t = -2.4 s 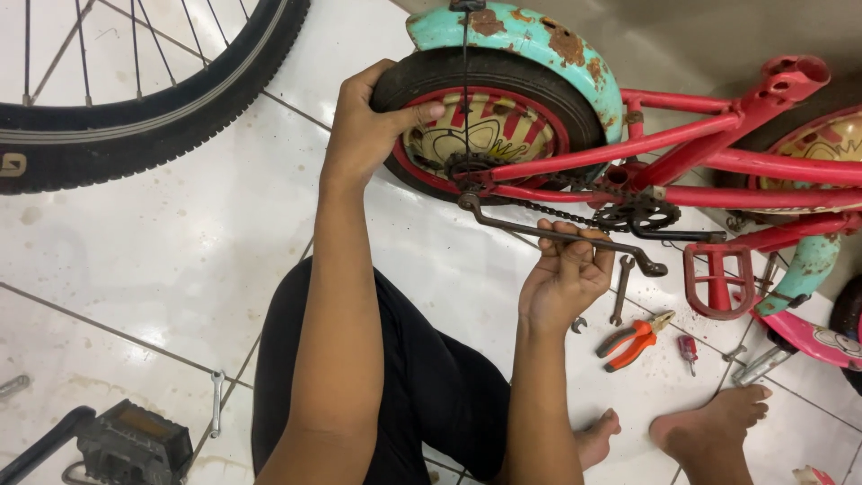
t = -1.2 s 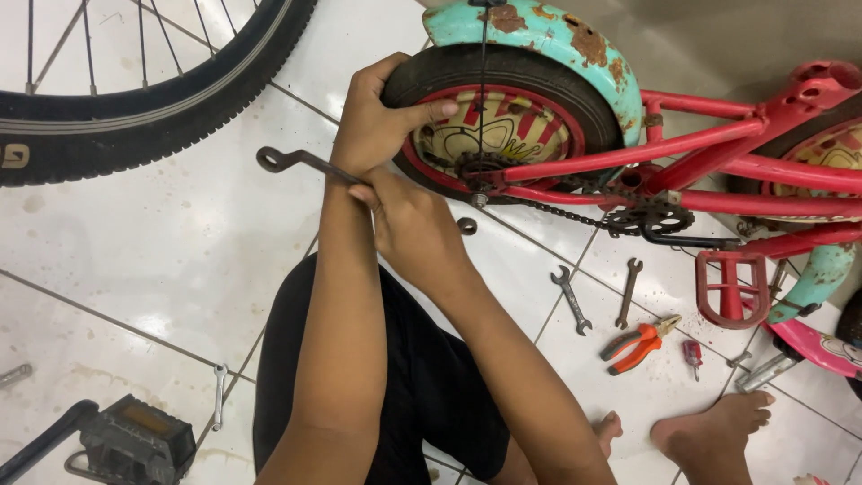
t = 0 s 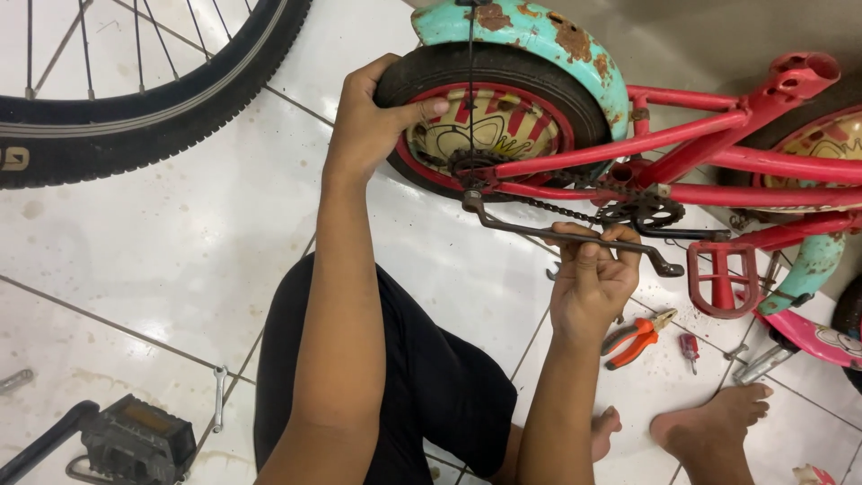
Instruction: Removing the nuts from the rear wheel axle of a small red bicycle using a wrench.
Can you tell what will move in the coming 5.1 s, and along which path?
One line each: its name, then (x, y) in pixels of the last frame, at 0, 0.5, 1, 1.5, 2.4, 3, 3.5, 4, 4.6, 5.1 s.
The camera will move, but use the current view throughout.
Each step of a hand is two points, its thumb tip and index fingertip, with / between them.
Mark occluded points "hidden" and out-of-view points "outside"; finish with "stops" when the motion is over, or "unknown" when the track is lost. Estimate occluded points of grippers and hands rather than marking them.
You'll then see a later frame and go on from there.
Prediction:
dark offset ring wrench: (572, 237) (576, 228) (563, 231) (553, 149) (360, 206) (583, 243) (568, 242) (574, 229) (565, 236) (571, 219)
right hand: (589, 246)/(609, 236) (594, 236)/(610, 225) (583, 239)/(597, 228) (540, 153)/(534, 135) (361, 218)/(346, 210) (609, 250)/(610, 241) (589, 255)/(589, 243) (595, 237)/(592, 227) (568, 239)/(586, 233) (577, 221)/(595, 213)

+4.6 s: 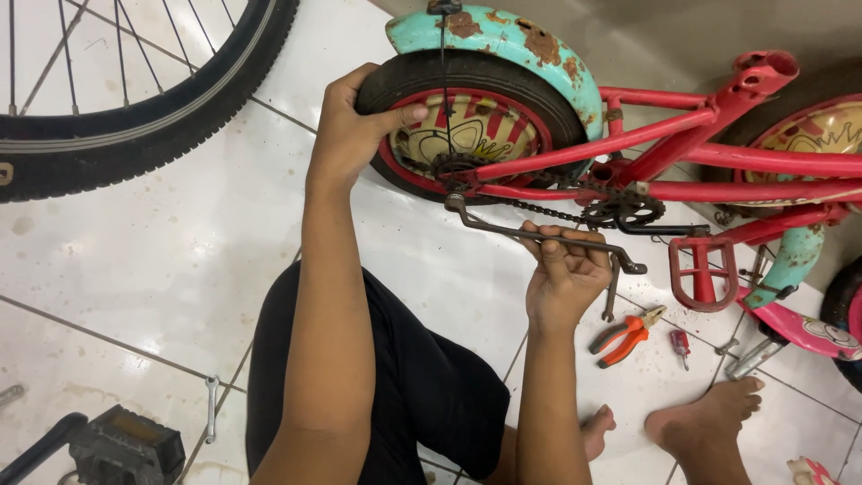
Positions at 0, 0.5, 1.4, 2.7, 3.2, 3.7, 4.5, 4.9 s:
dark offset ring wrench: (545, 237) (550, 220) (344, 185) (525, 211) (549, 245) (541, 243) (549, 241) (542, 188)
right hand: (548, 240)/(566, 234) (555, 223)/(573, 213) (362, 197)/(344, 175) (526, 215)/(522, 205) (565, 248)/(568, 243) (552, 244)/(561, 241) (550, 244)/(560, 237) (514, 195)/(526, 184)

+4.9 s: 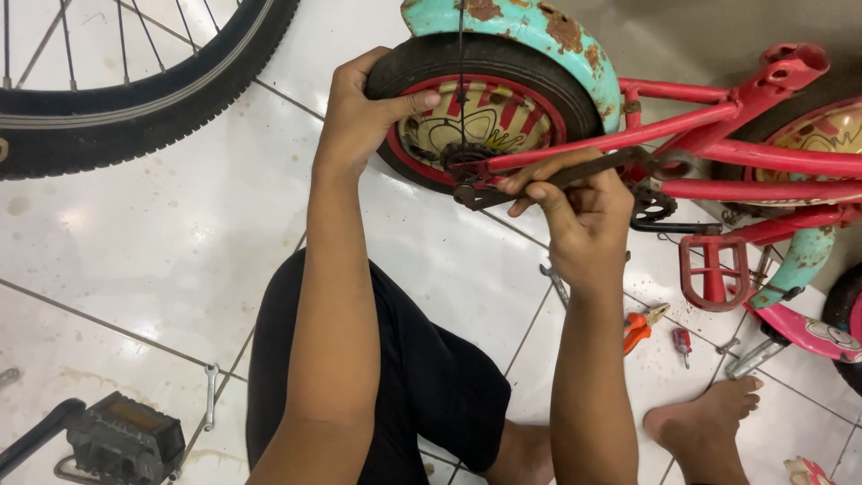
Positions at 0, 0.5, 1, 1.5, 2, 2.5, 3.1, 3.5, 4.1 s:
dark offset ring wrench: (563, 176) (372, 159) (359, 188) (384, 214) (559, 248) (558, 238) (556, 241) (552, 239) (563, 220)
right hand: (533, 182)/(546, 172) (372, 176)/(367, 168) (359, 197)/(356, 190) (367, 216)/(362, 221) (574, 242)/(579, 232) (578, 238)/(582, 232) (564, 240)/(573, 237) (562, 239)/(574, 235) (543, 223)/(555, 216)

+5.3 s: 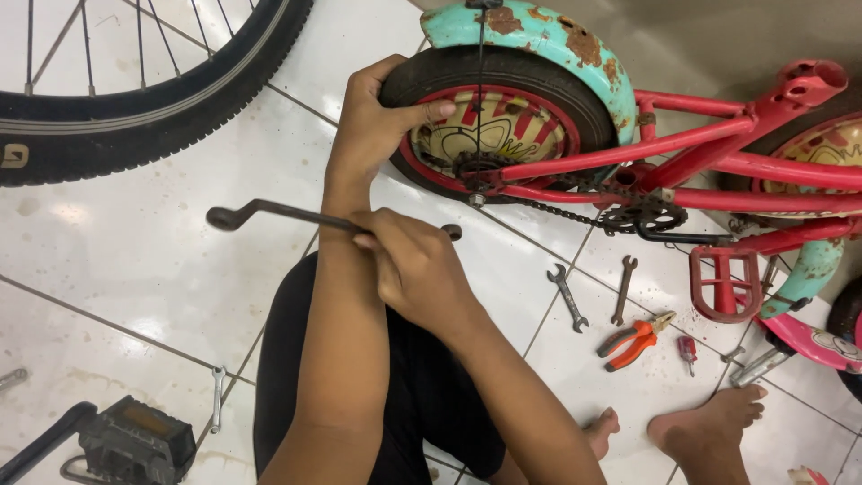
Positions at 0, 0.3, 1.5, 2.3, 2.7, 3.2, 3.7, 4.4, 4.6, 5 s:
dark offset ring wrench: (337, 222) (485, 253) (509, 253) (518, 278) stops
left hand: (453, 110)/(431, 87) (455, 108)/(433, 84) (449, 99)/(423, 69) stops
right hand: (370, 240)/(357, 226) (473, 258)/(476, 241) (485, 242)/(490, 234) (498, 196)/(447, 217) (463, 200)/(462, 216) (465, 205)/(469, 213) (470, 199)/(460, 214) (466, 200)/(456, 216) (486, 202)/(449, 209) (485, 202)/(441, 214)

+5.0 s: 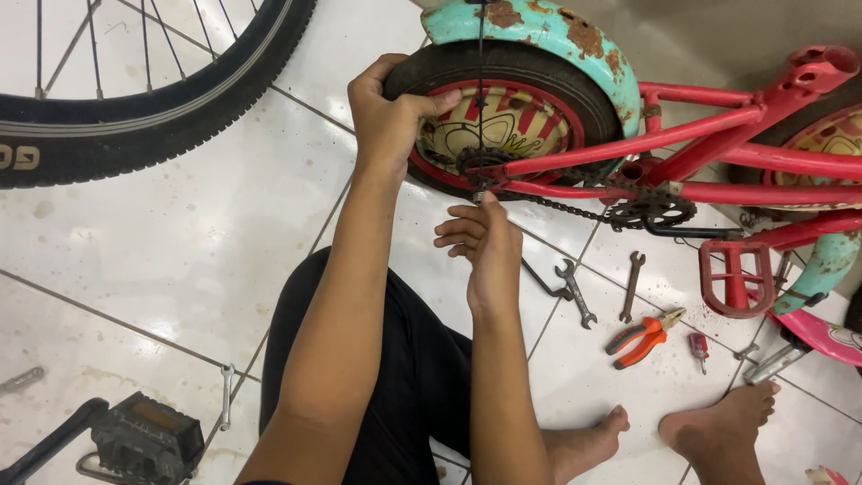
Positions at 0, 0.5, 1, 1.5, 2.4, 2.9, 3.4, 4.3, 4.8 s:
silver axle nut: (481, 198) (479, 200) (478, 201) (481, 199) (480, 199) (478, 200) (477, 201) (486, 231) (531, 264)
right hand: (494, 197)/(450, 211) (495, 200)/(452, 211) (498, 202)/(451, 207) (496, 200)/(443, 207) (499, 203)/(446, 211) (495, 203)/(441, 209) (499, 200)/(441, 208) (495, 230)/(482, 238) (540, 266)/(530, 262)

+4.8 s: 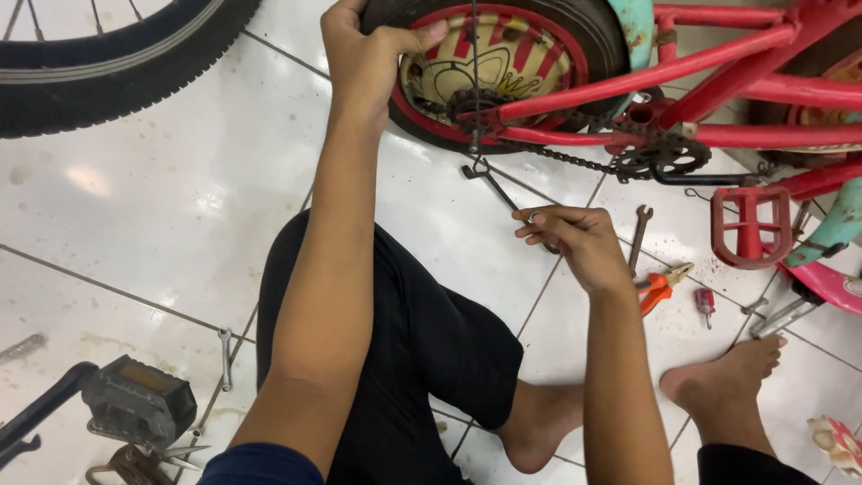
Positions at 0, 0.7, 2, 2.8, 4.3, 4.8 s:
silver axle nut: (531, 220) (536, 291) (543, 263) (551, 251) (526, 208) (540, 205)
small metal washer: hidden hidden (502, 330) (529, 238) (529, 204) (542, 207)
left hand: (432, 32)/outside (438, 28)/outside (482, 317)/(493, 306) (515, 253)/(519, 246) (533, 204)/(542, 188) (475, 215)/(449, 192)
right hand: (540, 220)/(529, 217) (541, 294)/(536, 294) (545, 267)/(544, 266) (558, 251)/(551, 245) (533, 206)/(527, 201) (537, 209)/(534, 197)

